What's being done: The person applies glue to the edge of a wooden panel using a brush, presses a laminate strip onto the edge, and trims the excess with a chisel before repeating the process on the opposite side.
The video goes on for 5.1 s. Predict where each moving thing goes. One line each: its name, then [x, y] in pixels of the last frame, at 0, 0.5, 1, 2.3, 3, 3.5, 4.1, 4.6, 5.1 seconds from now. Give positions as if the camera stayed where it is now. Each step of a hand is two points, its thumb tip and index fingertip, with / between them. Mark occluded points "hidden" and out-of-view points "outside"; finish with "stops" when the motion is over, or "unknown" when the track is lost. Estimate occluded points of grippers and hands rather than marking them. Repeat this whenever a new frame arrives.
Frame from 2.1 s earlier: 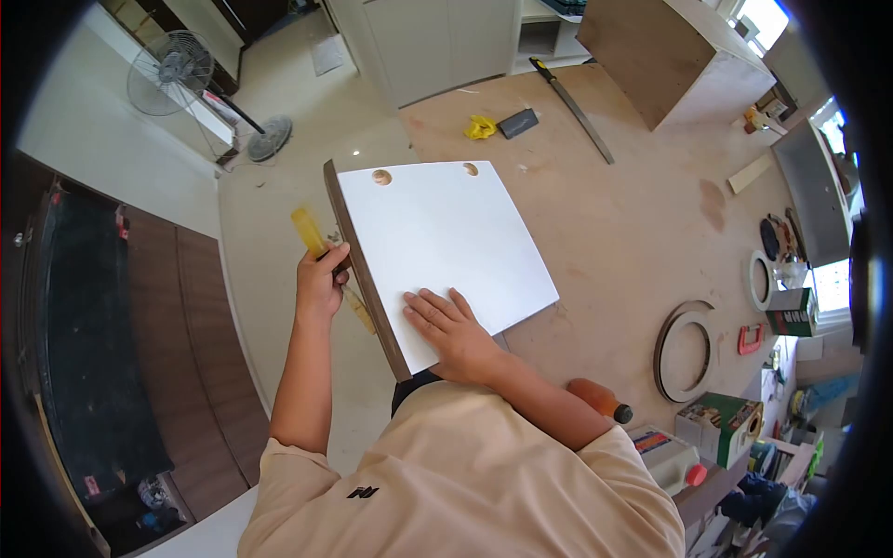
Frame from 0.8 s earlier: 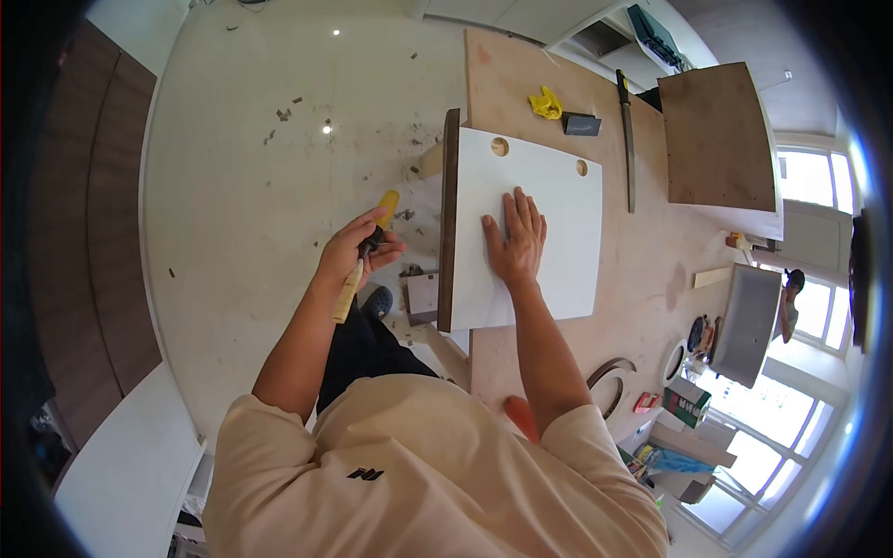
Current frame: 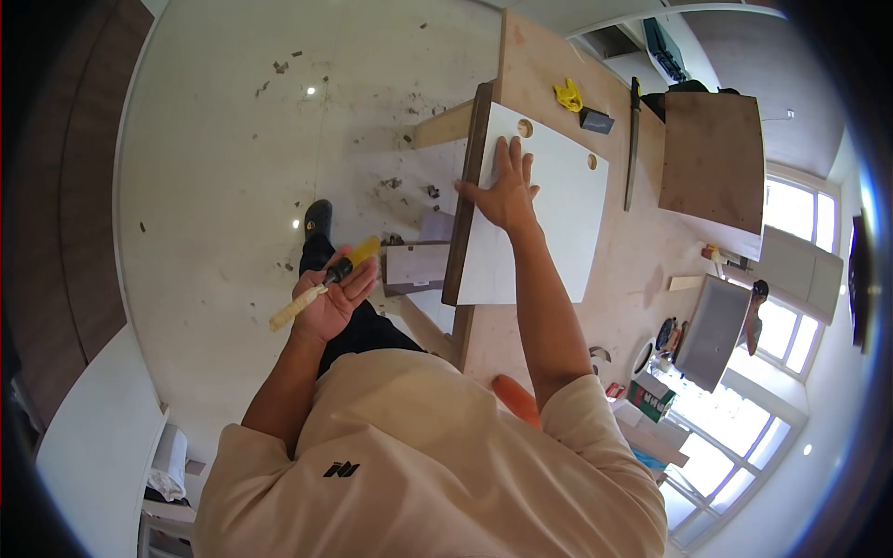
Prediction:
yellow-handled chisel with taped blade: [332, 276] [319, 268] [327, 271] [330, 269] [387, 145] [416, 137] [428, 133] [387, 126] [397, 123]
left hand: [320, 271]/[350, 244] [339, 265]/[350, 246] [349, 269]/[362, 261] [351, 268]/[363, 260] [430, 150]/[412, 132] [454, 141]/[439, 121] [456, 137]/[440, 120] [445, 131]/[424, 115] [451, 137]/[433, 122]
right hand: [462, 188]/[505, 140] [459, 212]/[503, 147] [452, 276]/[492, 209] [463, 180]/[495, 143] [475, 119]/[500, 101] stops

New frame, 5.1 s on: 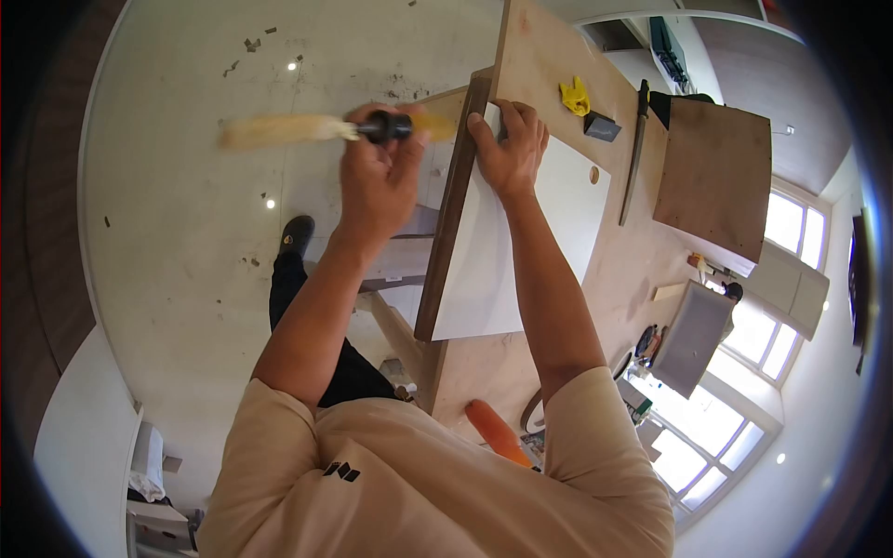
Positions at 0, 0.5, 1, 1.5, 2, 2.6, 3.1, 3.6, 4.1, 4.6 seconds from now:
yellow-handled chisel with taped blade: [363, 128] [365, 129] [401, 155] [393, 181] [346, 192] [385, 226] [376, 133] [407, 108] [413, 118] [392, 125]
left hand: [433, 149]/[410, 128] [409, 136]/[389, 112] [440, 167]/[424, 146] [431, 193]/[415, 169] [386, 201]/[369, 180] [415, 235]/[397, 212] [425, 143]/[400, 121] [450, 123]/[423, 98] [448, 130]/[424, 104] [443, 134]/[415, 110]
right hand: [473, 121]/[495, 104] [465, 126]/[495, 103] [463, 125]/[496, 104] [464, 125]/[497, 104] [454, 188]/[505, 148] [461, 182]/[504, 147] [492, 175]/[506, 150] [492, 172]/[505, 146] unknown

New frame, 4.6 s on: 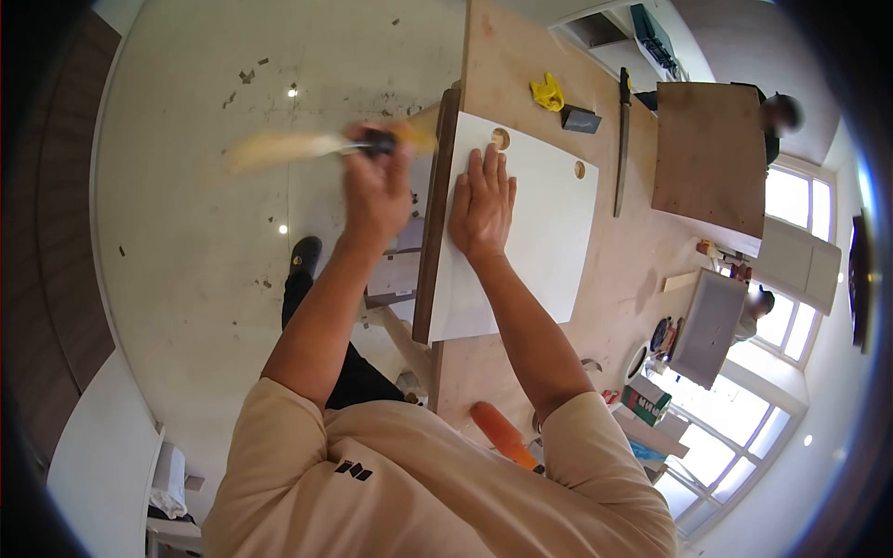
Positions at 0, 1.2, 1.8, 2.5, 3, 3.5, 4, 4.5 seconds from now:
yellow-handled chisel with taped blade: [359, 142] [374, 80] [321, 239] [528, 370] [515, 381] [515, 381] hidden hidden
left hand: [403, 144]/[376, 126] [421, 91]/[389, 81] [345, 261]/[327, 235] [508, 380]/[526, 365] [386, 414]/[395, 405] [323, 415]/[330, 404] [318, 489]/[323, 479] [331, 547]/[336, 539]
right hand: [464, 181]/[477, 154] [465, 179]/[477, 152] [475, 185]/[483, 157] [437, 461]/[427, 449] [326, 462]/[316, 450] [227, 494]/[231, 487] [194, 499]/[188, 490] outside/[184, 554]

